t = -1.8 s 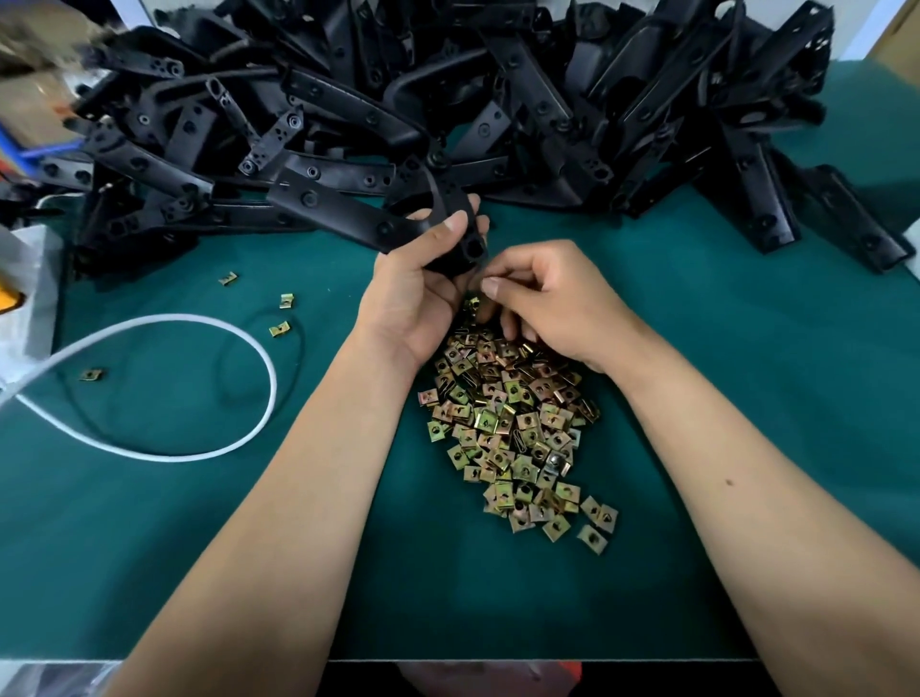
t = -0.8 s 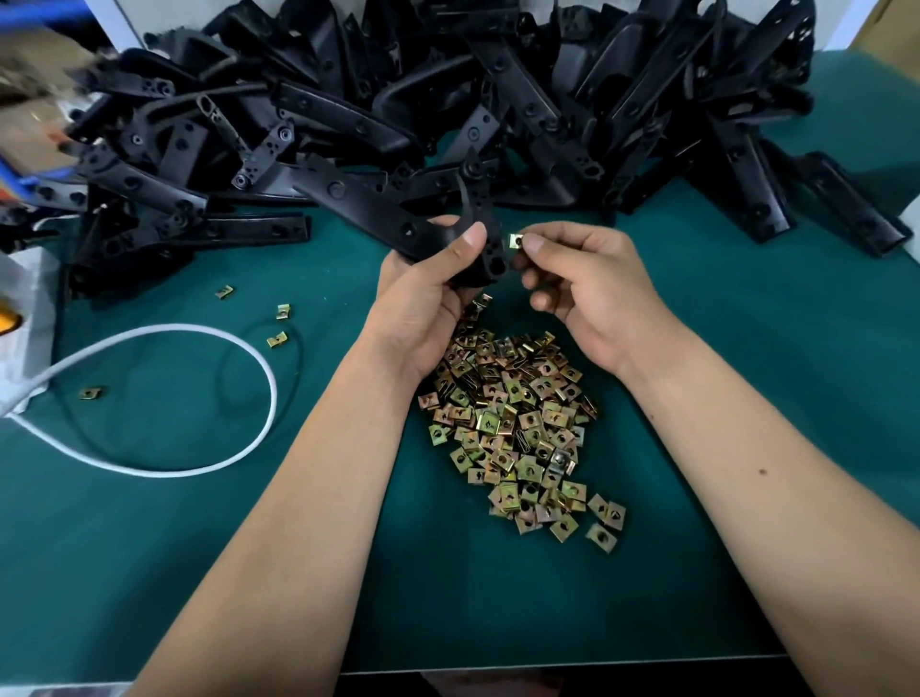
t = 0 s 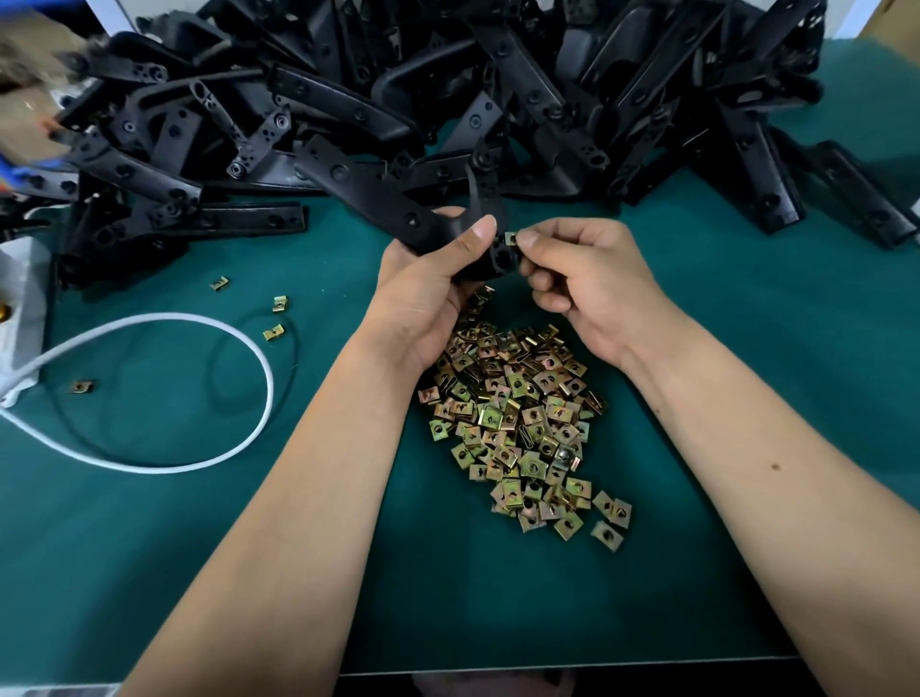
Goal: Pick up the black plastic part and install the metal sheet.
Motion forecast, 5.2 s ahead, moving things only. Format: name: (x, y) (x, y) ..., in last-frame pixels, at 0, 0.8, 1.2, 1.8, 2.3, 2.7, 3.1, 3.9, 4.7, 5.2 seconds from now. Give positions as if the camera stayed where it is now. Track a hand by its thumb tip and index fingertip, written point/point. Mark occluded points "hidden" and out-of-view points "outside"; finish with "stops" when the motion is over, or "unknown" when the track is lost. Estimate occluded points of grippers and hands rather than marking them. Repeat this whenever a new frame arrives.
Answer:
black plastic handle: (407, 218) (384, 204) (359, 224) (415, 214) (415, 219) (420, 221) (417, 221) (424, 222) stops
brass metal clip: (512, 239) (483, 220) (450, 213) (490, 263) (492, 269) (497, 272) (492, 270) (498, 280) stops
brass metal clip: hidden hidden (490, 299) (521, 223) (523, 225) (520, 230) (518, 225) (518, 233) (513, 232) (511, 235)
left hand: (493, 234)/(479, 220) (471, 214)/(463, 204) (439, 210)/(428, 208) (485, 234)/(474, 218) (485, 235)/(474, 223) (492, 238)/(478, 226) (486, 236)/(477, 222) (495, 241)/(478, 227) (503, 246)/(484, 237) (493, 239)/(482, 238)
right hand: (518, 246)/(517, 253) (510, 225)/(490, 230) (498, 296)/(489, 283) (529, 224)/(517, 226) (531, 224)/(521, 232) (526, 230)/(517, 238) (523, 232)/(514, 233) (518, 233)/(520, 248) (519, 229)/(517, 250) (520, 246)/(515, 250)

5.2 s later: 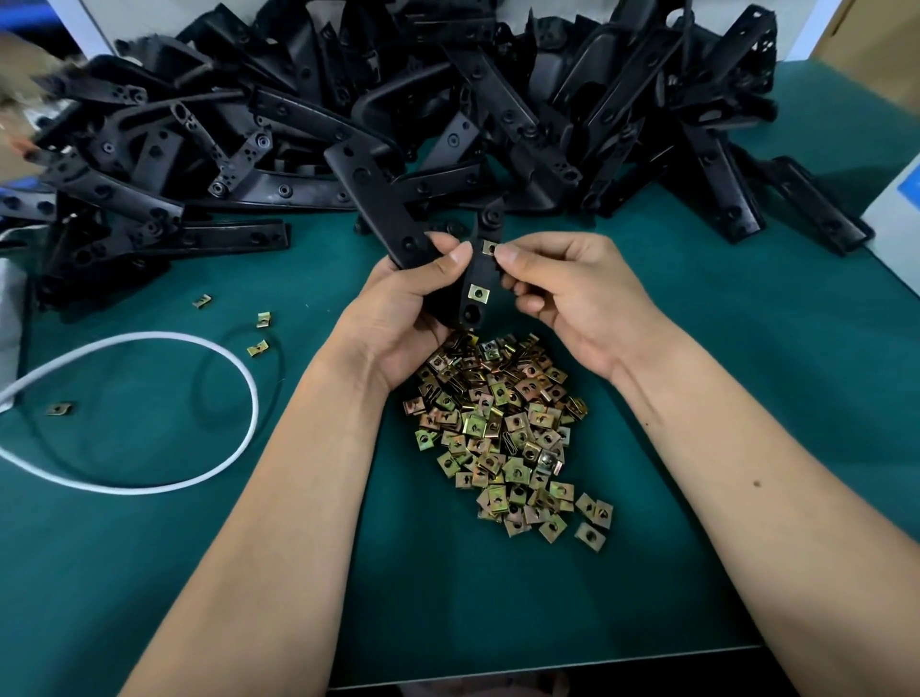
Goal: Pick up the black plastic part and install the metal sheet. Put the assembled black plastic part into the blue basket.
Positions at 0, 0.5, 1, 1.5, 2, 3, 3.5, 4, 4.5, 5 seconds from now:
black plastic handle: (407, 240) (413, 242) (437, 234) (886, 181) outside hidden hidden hidden hidden hidden
black plastic handle: (438, 181) (438, 181) (438, 181) (438, 181) (438, 181) (438, 181) (438, 181) (463, 139) (440, 214) (291, 216)
left hand: (472, 253)/(461, 252) (482, 261)/(459, 259) (472, 271)/(476, 256) (858, 251)/(883, 222) outside (737, 268)/(796, 228) (362, 261)/(376, 236) (377, 211)/(402, 236) (385, 183)/(424, 238) (355, 248)/(355, 237)
right hand: (498, 259)/(494, 263) (498, 261)/(501, 273) (498, 233)/(512, 277) (892, 236)/(868, 311) outside (737, 277)/(727, 285) (421, 267)/(388, 223) (459, 137)/(459, 115) (490, 266)/(465, 255) (471, 316)/(453, 293)

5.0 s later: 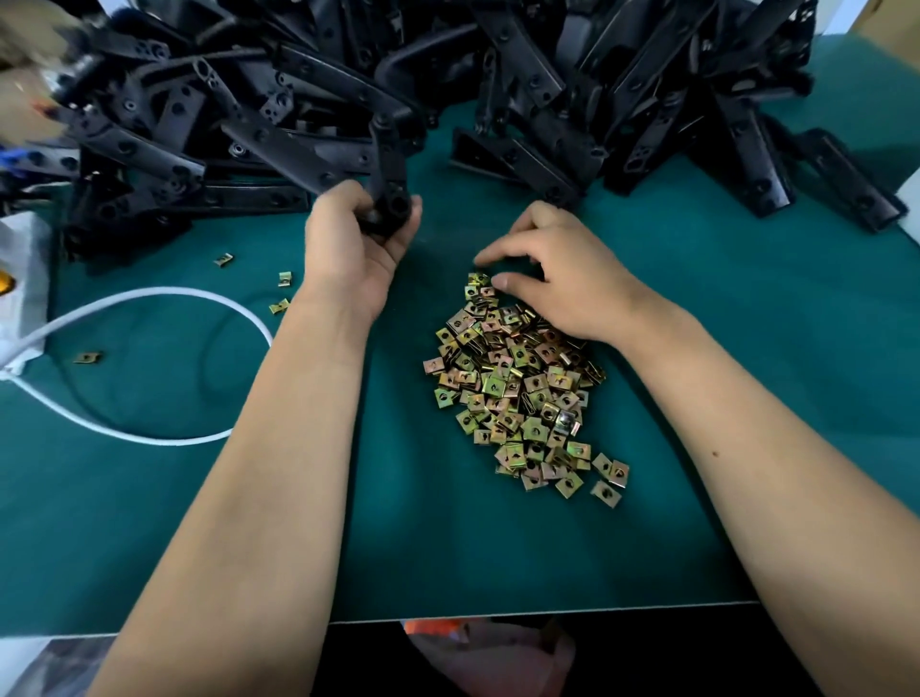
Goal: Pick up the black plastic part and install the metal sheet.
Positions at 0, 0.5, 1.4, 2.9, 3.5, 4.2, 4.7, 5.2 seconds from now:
black plastic handle: (316, 172) (387, 168) (422, 173) (396, 167) (388, 174) (421, 182) (431, 184) (436, 186)
brass metal clip: (479, 279) (498, 273) (510, 214) (471, 192) (461, 217) (488, 229) (497, 237) (501, 240)
brass metal clip: hidden hidden (490, 273) (490, 273) (501, 243) (515, 204) (524, 198) (525, 197)
left hand: (378, 208)/(379, 197) (467, 196)/(430, 162) (482, 214)/(478, 192) (463, 205)/(454, 186) (454, 196)/(442, 187) (484, 209)/(468, 191) (493, 217)/(478, 198) (498, 221)/(483, 201)
right hand: (492, 281)/(474, 258) (503, 276)/(497, 266) (516, 227)/(509, 207) (524, 216)/(524, 201) (498, 255)/(494, 261) (524, 209)/(514, 204) (528, 211)/(520, 205) (525, 213)/(522, 209)

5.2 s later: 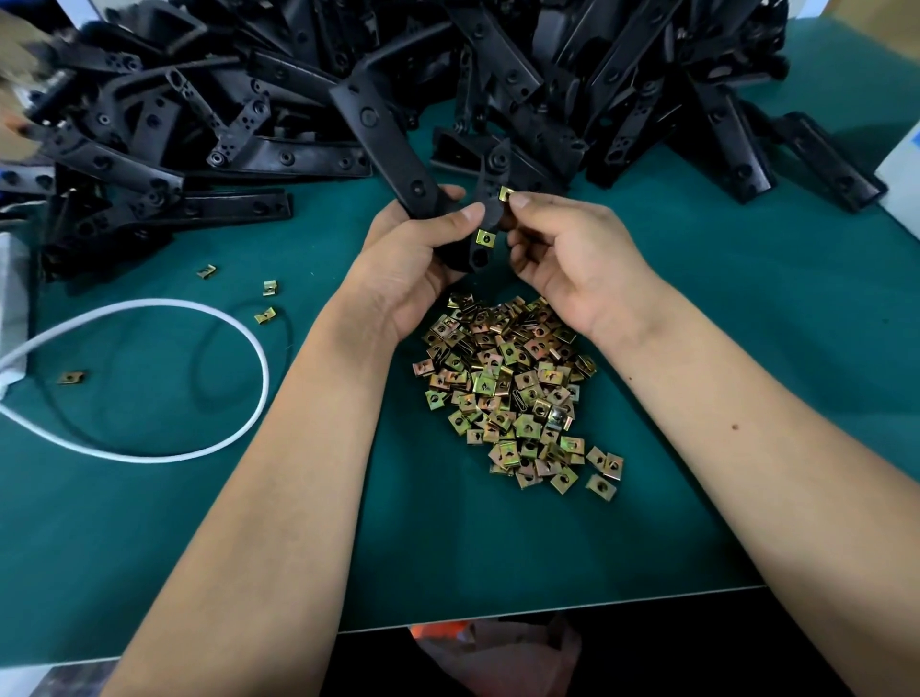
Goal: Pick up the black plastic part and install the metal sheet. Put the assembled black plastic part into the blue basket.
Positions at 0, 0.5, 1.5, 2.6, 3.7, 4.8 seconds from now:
black plastic handle: (415, 187) (419, 189) (399, 183) outside hidden hidden
black plastic handle: (529, 167) (529, 167) (529, 167) (529, 167) (529, 167) (465, 134)
brass metal clip: (506, 194) (494, 206) (481, 188) hidden hidden hidden
left hand: (480, 219)/(464, 200) (481, 232)/(461, 207) (471, 219)/(437, 203) outside outside (408, 203)/(410, 202)
right hand: (506, 211)/(504, 206) (498, 221)/(496, 214) (512, 196)/(486, 198) outside outside (488, 178)/(499, 135)

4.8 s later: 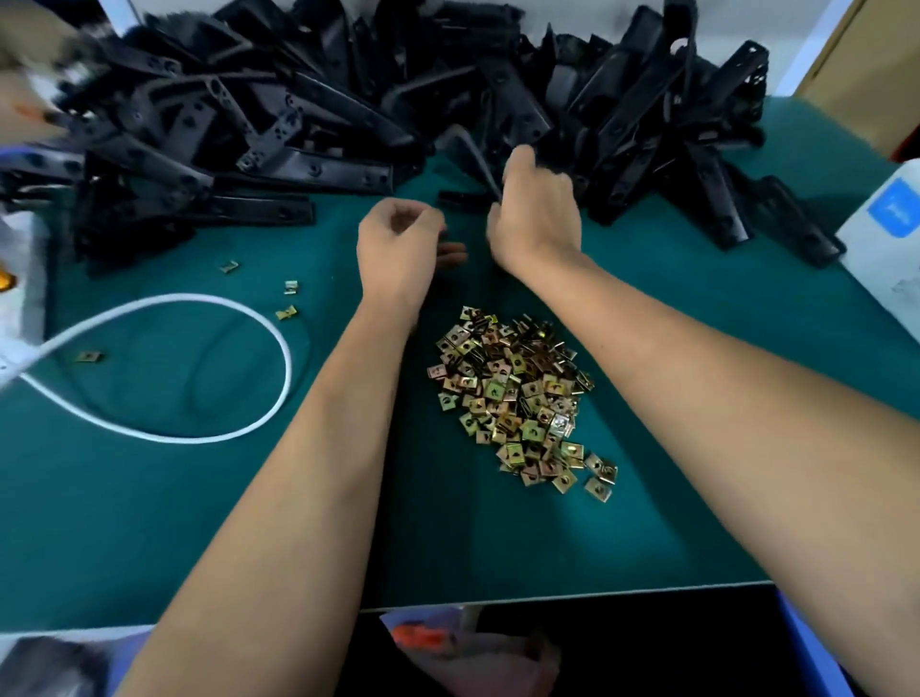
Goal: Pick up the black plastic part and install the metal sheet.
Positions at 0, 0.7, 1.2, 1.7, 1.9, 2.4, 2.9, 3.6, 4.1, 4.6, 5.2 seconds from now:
black plastic handle: (482, 165) (374, 237) (357, 240) (482, 214) (500, 281) (477, 258) (472, 256) (478, 255) (485, 252) (481, 251) (460, 245)
brass metal clip: hidden (467, 315) (482, 284) (502, 268) (510, 261) (529, 246) (520, 252) (519, 252) (517, 256) (508, 255) (493, 239)
left hand: (431, 221)/(433, 221) (355, 197)/(356, 189) (329, 161)/(345, 178) (499, 243)/(475, 223) (502, 300)/(500, 211) (530, 273)/(465, 184) (526, 287)/(467, 171) (525, 290)/(471, 171) (529, 290)/(476, 165) (523, 288)/(471, 164) (514, 269)/(437, 162)
right hand: (503, 206)/(516, 170) (458, 326)/(465, 308) (482, 283)/(492, 285) (527, 240)/(522, 241) (541, 254)/(530, 243) (536, 248)/(530, 236) (524, 252)/(525, 242) (520, 253)/(525, 246) (518, 254)/(524, 254) (519, 254)/(517, 252) (538, 307)/(540, 296)

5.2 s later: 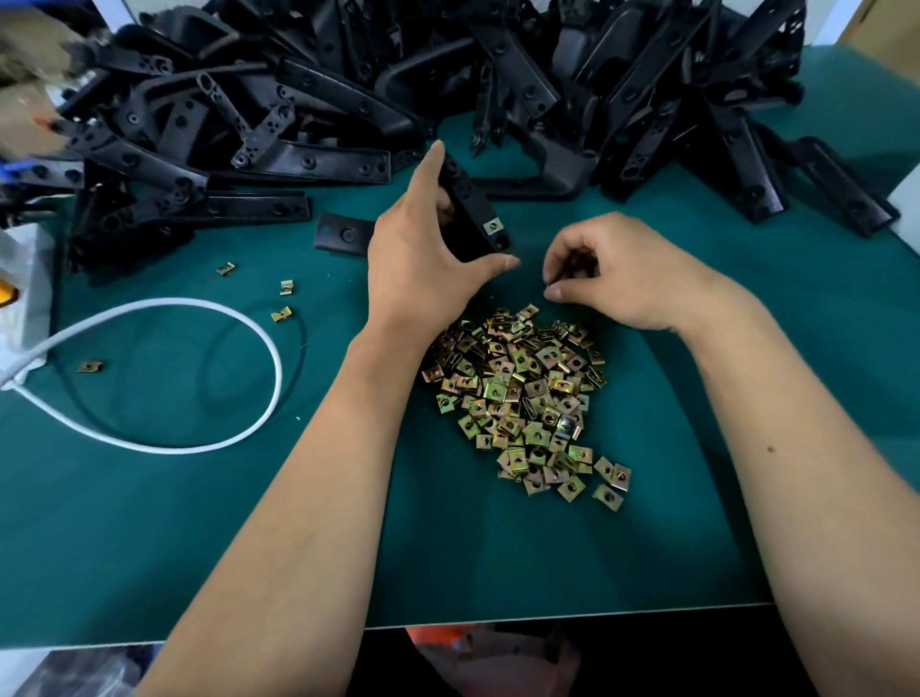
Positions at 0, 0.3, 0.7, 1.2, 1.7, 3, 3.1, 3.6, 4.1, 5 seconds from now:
black plastic handle: (463, 233) (477, 236) (496, 242) (503, 246) (506, 247) (513, 251) (512, 247) (511, 246) (495, 237) (491, 232)
brass metal clip: (493, 226) (507, 230) (529, 247) (532, 255) (535, 256) (541, 260) (540, 257) (535, 255) (520, 239) (509, 232)
brass metal clip: hidden hidden (547, 204) (548, 205) (550, 206) (538, 212) (539, 209) (531, 209) (502, 196) (493, 189)
left hand: (516, 256)/(428, 145) (528, 263)/(449, 147) (545, 289)/(492, 148) (535, 299)/(511, 153) (539, 298)/(514, 151) (545, 302)/(523, 152) (547, 299)/(520, 151) (542, 292)/(509, 150) (525, 267)/(467, 137) (518, 257)/(452, 136)
right hand: (545, 297)/(546, 285) (531, 239)/(537, 241) (554, 212)/(547, 213) (574, 207)/(557, 210) (563, 207)/(544, 198) (546, 211)/(540, 218) (556, 199)/(543, 212) (549, 198)/(532, 211) (540, 220)/(519, 224) (531, 219)/(515, 233)

